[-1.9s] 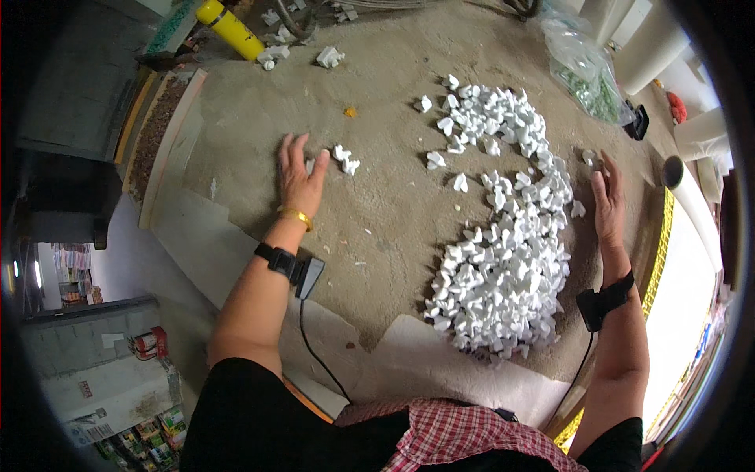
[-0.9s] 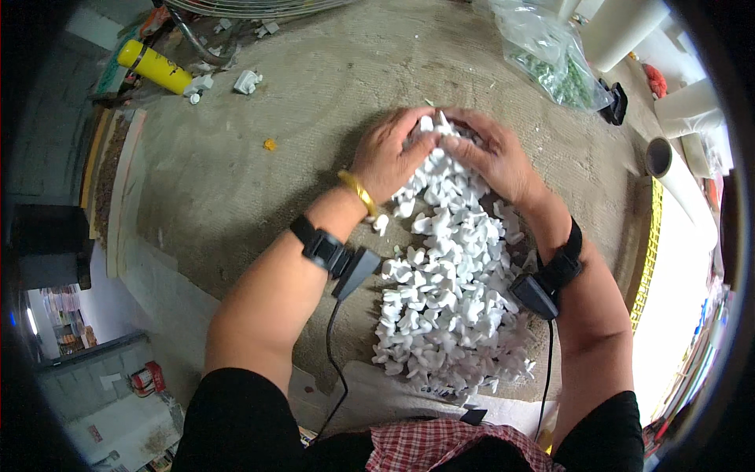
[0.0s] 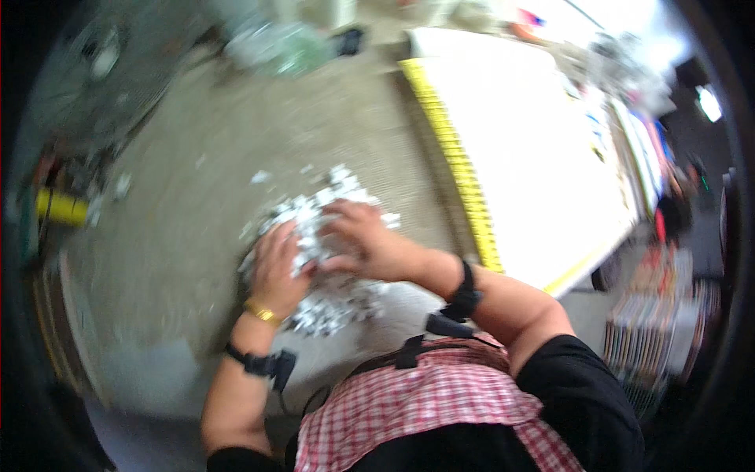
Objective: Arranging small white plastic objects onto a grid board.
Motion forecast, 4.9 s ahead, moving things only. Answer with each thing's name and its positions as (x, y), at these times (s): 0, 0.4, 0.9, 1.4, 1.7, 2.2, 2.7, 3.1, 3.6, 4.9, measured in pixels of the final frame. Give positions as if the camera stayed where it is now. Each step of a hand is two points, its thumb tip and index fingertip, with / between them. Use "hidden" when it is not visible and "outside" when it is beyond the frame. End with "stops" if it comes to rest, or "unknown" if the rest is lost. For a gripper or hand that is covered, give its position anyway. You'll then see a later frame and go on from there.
yellow and black utility knife: hidden (601, 155) (601, 155) (601, 155) (593, 152) (611, 89) (467, 51) (444, 57) (455, 60) (576, 96)
left hand: (309, 263)/(300, 236) (249, 255)/(242, 221) unknown
right hand: (329, 270)/(325, 233) (500, 238)/(500, 215) (687, 146)/(682, 138) (649, 110)/(646, 107) (591, 155)/(587, 143) (607, 95)/(605, 93) (475, 55)/(465, 48) (452, 59)/(440, 53) (464, 61)/(451, 54) (580, 96)/(574, 91)

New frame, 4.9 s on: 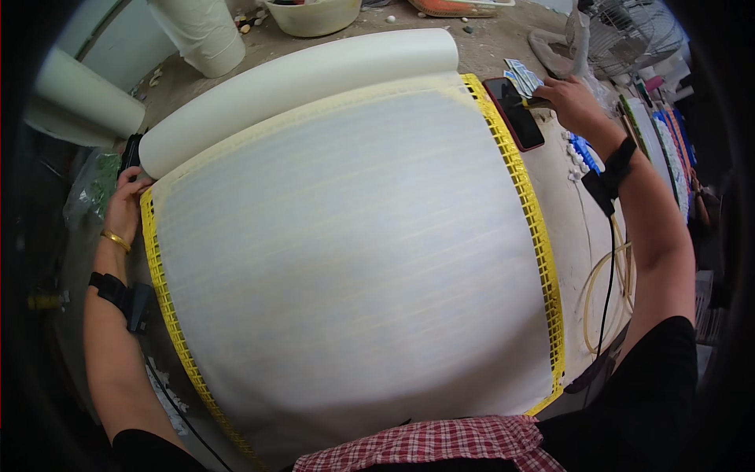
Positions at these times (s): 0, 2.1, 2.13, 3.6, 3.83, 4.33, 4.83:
white paper sheet: (354, 260) (352, 268) (352, 270) (352, 238) (351, 246) (364, 267) (361, 269)
left hand: (135, 181)/(139, 169) (135, 208)/(143, 201) (134, 207)/(142, 199) (137, 190)/(137, 183) (142, 196)/(145, 198) (152, 199)/(152, 207) (157, 195)/(151, 201)
right hand: (551, 98)/(538, 90) (480, 77)/(479, 100) (480, 78)/(480, 103) (504, 70)/(503, 67) (506, 73)/(508, 79) (471, 86)/(484, 95) (470, 92)/(478, 93)

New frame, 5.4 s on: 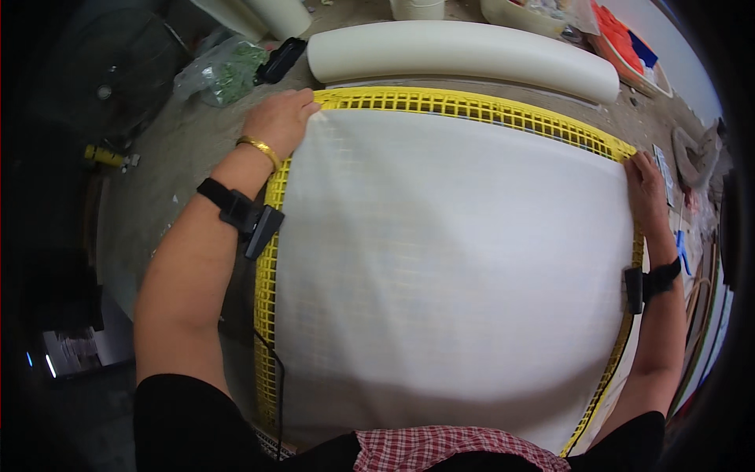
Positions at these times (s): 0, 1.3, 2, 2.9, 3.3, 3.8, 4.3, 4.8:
white paper sheet: (460, 265) (444, 267) (463, 267) (429, 301) (424, 348) (425, 333) (420, 311) (420, 311)
left hand: (313, 105)/(302, 107) (312, 107)/(286, 108) (306, 108)/(284, 106) (347, 435)/(360, 423) (351, 414)/(354, 402) (298, 415)/(301, 403) (203, 367)/(168, 340) (158, 282)/(154, 252)
right hand: (627, 163)/(635, 169) (338, 184)/(328, 139) (623, 185)/(621, 172) (546, 385)/(552, 363) (529, 374)/(539, 352) (537, 347)/(546, 329) (583, 315)/(590, 287) (180, 259)/(198, 223)

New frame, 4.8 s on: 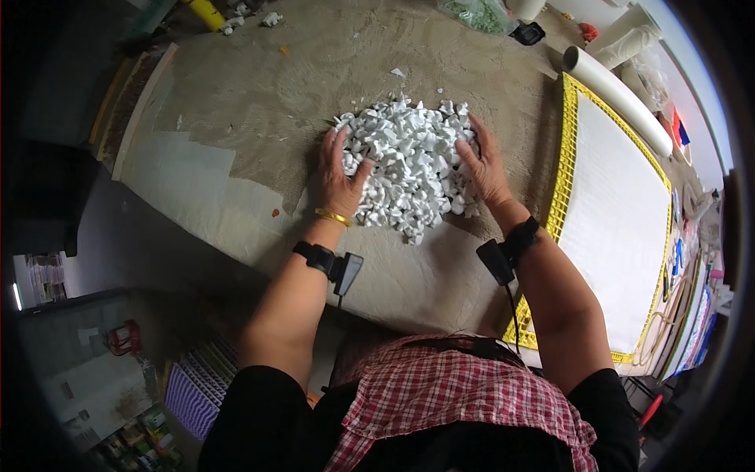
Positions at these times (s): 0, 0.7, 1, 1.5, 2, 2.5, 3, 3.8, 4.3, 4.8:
pile of small white plastic pieces: (407, 163) (416, 146) (440, 142) (624, 247) (475, 204) (438, 213) (429, 143) (586, 206) (618, 251) (618, 251)
left hand: (376, 164)/(345, 127) (413, 144)/(408, 128) (435, 138)/(431, 117) (629, 219)/(625, 212) (555, 263)/(560, 224) (434, 250)/(418, 190) (436, 160)/(417, 132) (599, 219)/(593, 195) (634, 278)/(636, 249) (353, 137)/(318, 115)
right hand: (457, 144)/(470, 117) (424, 152)/(429, 127) (452, 144)/(456, 122) (635, 231)/(631, 220) (604, 244)/(626, 226) (445, 256)/(468, 192) (440, 144)/(448, 125) (610, 220)/(604, 203) (656, 271)/(656, 262) (511, 128)/(535, 125)

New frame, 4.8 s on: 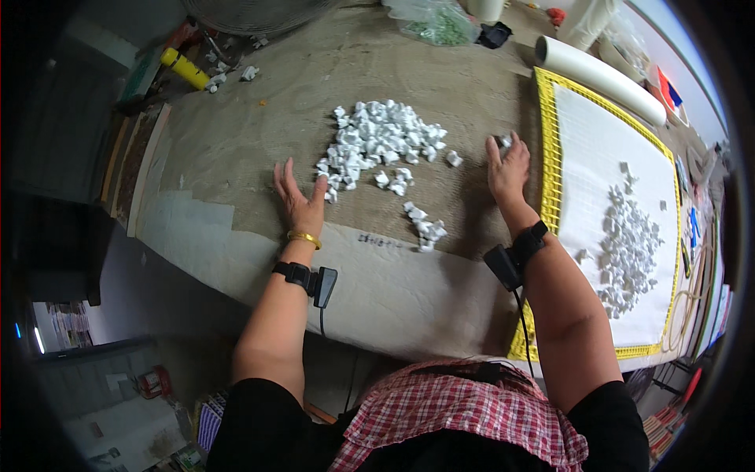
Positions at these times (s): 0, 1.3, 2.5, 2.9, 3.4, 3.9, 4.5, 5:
handful of small white plastic pieces: hidden hidden (409, 207) (394, 189) (367, 156) (340, 179) (324, 182) (314, 194)
left hand: (324, 176)/(290, 158) (393, 118)/(406, 112) (414, 254)/(395, 201) (401, 219)/(387, 164) (364, 160)/(364, 147) (316, 173)/(327, 153) (301, 179)/(311, 158) (296, 188)/(311, 167)
right hand: (488, 140)/(514, 131) (417, 120)/(421, 108) (467, 268)/(482, 190) (388, 227)/(395, 163) (356, 158)/(364, 141) (356, 132)/(350, 91) (397, 147)/(393, 139) (405, 156)/(405, 146)

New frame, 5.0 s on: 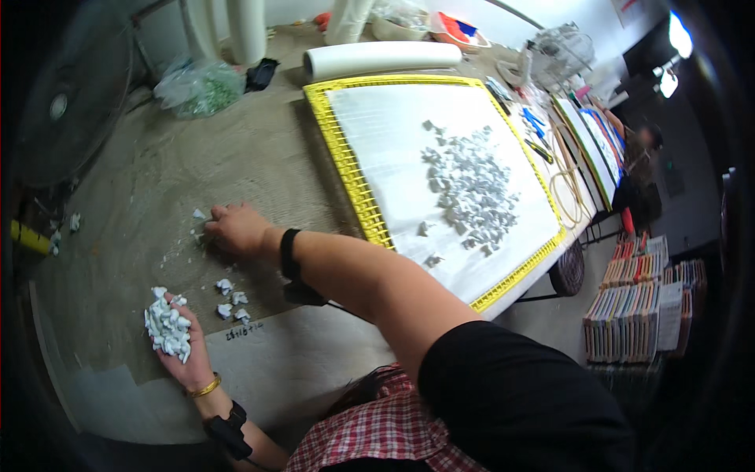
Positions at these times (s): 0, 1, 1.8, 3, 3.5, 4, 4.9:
handful of small white plastic pieces: (168, 324) (394, 208) (426, 191) (388, 220) (345, 324) (373, 216) (395, 157)
left hand: (151, 328)/(151, 301) (380, 194)/(396, 180) (406, 171)/(417, 158) (363, 201)/(382, 182) (312, 312)/(327, 284) (335, 186)/(372, 154) (364, 149)/(377, 133)
right hand: (220, 243)/(215, 234) (460, 195)/(457, 184) (483, 94)/(475, 84) (540, 107)/(535, 103) (642, 143)/(641, 142) unknown

